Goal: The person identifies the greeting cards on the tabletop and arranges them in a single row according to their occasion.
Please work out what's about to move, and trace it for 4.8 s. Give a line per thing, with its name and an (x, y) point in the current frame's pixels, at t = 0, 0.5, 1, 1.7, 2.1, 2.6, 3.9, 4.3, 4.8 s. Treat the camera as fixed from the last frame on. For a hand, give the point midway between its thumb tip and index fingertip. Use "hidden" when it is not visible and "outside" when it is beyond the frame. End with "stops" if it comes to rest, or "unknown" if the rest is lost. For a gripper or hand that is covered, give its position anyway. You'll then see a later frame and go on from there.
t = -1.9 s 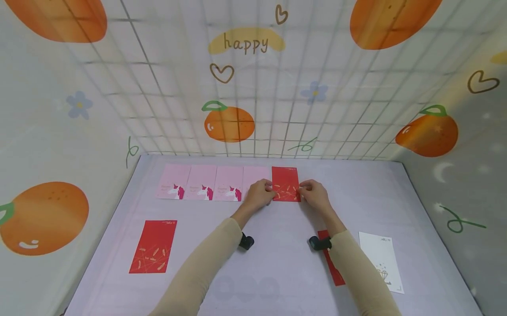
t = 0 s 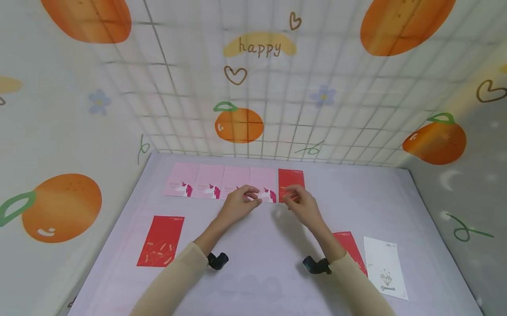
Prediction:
red card with gold pattern: (162, 241) (162, 241) (162, 241) (162, 241) (162, 241) (162, 241) (160, 240) (160, 238) (167, 230)
left hand: (258, 196) (234, 205) (207, 213) (158, 216) (151, 220) (155, 222) (155, 221) (154, 217) (156, 209)
right hand: (282, 194) (262, 201) (241, 207) (206, 211) (189, 216) (182, 220) (182, 219) (184, 221) (185, 229)

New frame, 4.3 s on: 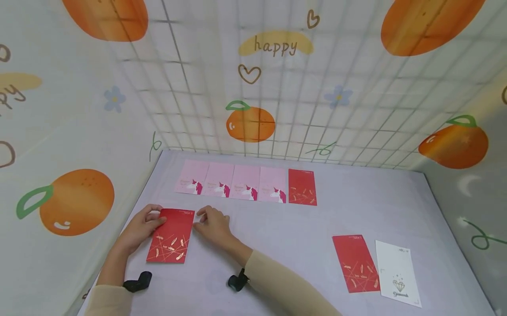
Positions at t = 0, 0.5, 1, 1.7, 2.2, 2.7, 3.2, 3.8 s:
red card with gold pattern: (171, 235) (178, 227) (191, 225) (208, 221) (240, 212) (261, 214) (276, 215) (298, 211)
left hand: (165, 214) (167, 206) (177, 205) (192, 204) (222, 214) (243, 219) (258, 220) (281, 214)
right hand: (194, 219) (195, 227) (204, 229) (222, 226) (252, 219) (272, 221) (287, 223) (310, 217)

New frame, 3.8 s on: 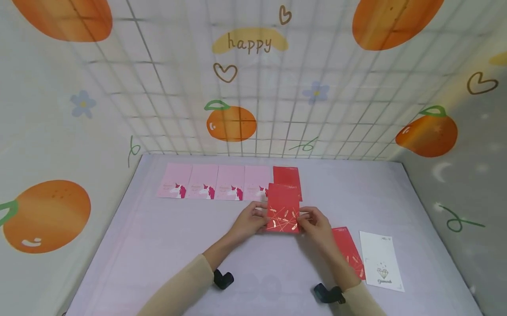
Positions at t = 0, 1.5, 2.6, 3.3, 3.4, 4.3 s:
red card with gold pattern: (284, 208) (314, 183) stops
left hand: (267, 213) (300, 188) (302, 190) (306, 194) (304, 196) (295, 220)
right hand: (296, 213) (326, 185) (327, 186) (329, 188) (328, 189) (324, 212)

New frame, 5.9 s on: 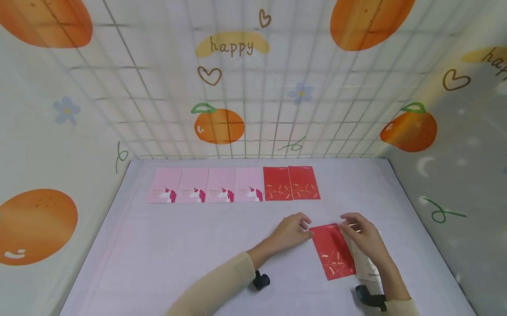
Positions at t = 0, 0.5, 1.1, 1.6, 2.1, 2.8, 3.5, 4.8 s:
red card with gold pattern: (333, 251) (333, 251) (334, 251) (334, 252) (334, 252) (334, 250) (321, 244) (257, 241)
left hand: (310, 228) (310, 231) (310, 235) (311, 236) (312, 236) (313, 234) (303, 222) (243, 218)
right hand: (338, 221) (335, 228) (333, 229) (333, 228) (335, 229) (335, 227) (329, 220) (270, 215)

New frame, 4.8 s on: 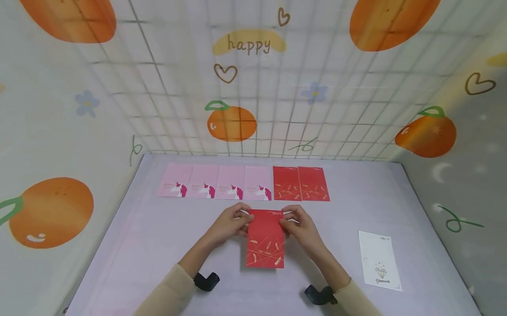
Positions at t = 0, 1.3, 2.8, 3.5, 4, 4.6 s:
red card with gold pattern: (265, 239) (267, 225) (261, 219) (261, 219) (263, 219) (271, 219)
left hand: (252, 215) (248, 233) (244, 227) (244, 228) (246, 228) (255, 226)
right hand: (279, 214) (281, 203) (278, 221) (276, 223) (276, 223) (285, 221)

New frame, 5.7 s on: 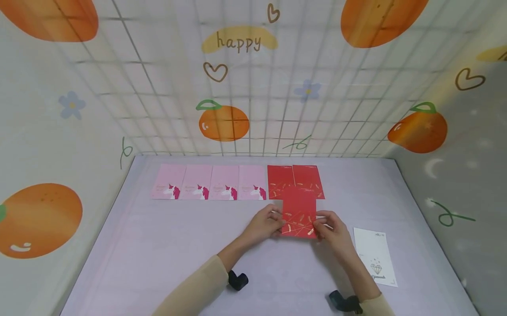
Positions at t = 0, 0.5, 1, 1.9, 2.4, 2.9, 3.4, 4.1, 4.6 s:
red card with gold pattern: (299, 213) (314, 200) (326, 188) (336, 177) (338, 178) (334, 180) stops
left hand: (283, 218) (299, 205) (311, 195) (315, 192) (317, 199) (318, 204) (319, 206) (328, 209) (336, 216)
right hand: (312, 218) (328, 205) (339, 193) (349, 179) (351, 180) (348, 181) (351, 181) (365, 204) (379, 217)

